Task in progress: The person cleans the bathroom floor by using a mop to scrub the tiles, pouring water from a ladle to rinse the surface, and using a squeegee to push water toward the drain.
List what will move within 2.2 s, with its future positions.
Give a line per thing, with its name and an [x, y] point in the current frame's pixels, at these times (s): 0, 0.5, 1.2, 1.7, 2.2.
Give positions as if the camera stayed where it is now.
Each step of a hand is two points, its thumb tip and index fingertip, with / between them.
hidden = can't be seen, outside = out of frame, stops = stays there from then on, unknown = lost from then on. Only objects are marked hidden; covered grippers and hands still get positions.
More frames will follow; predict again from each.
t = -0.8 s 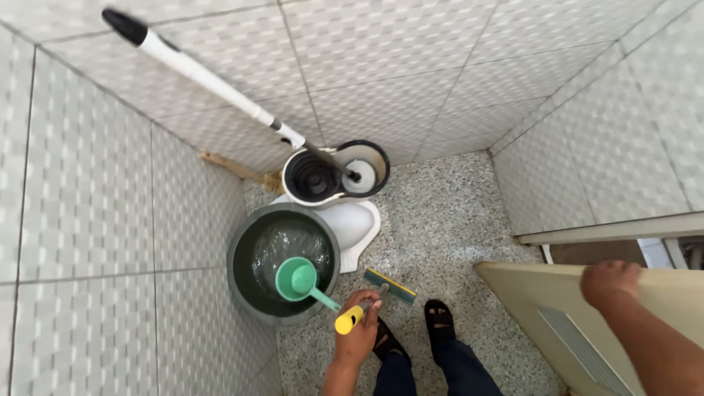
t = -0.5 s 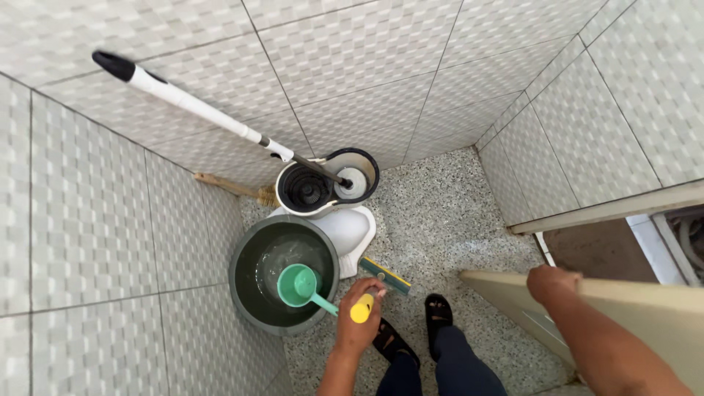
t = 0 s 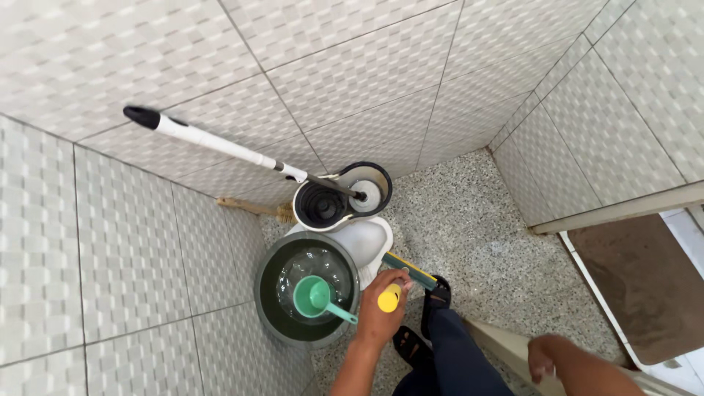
green squeegee brush with yellow-tipped pole: [400, 283] [420, 261] [482, 287] [481, 265] [515, 256]
beige door with vent: [528, 361] [597, 390] [597, 390] hidden hidden
left hand: [409, 285]/[405, 278] [426, 265]/[425, 258] [474, 297]/[474, 277] [416, 230]/[419, 231] [382, 196]/[396, 191]
right hand: [546, 376]/[548, 367] [498, 345]/[506, 338] [532, 348]/[512, 313] [569, 325]/[559, 308] [628, 317]/[622, 307]

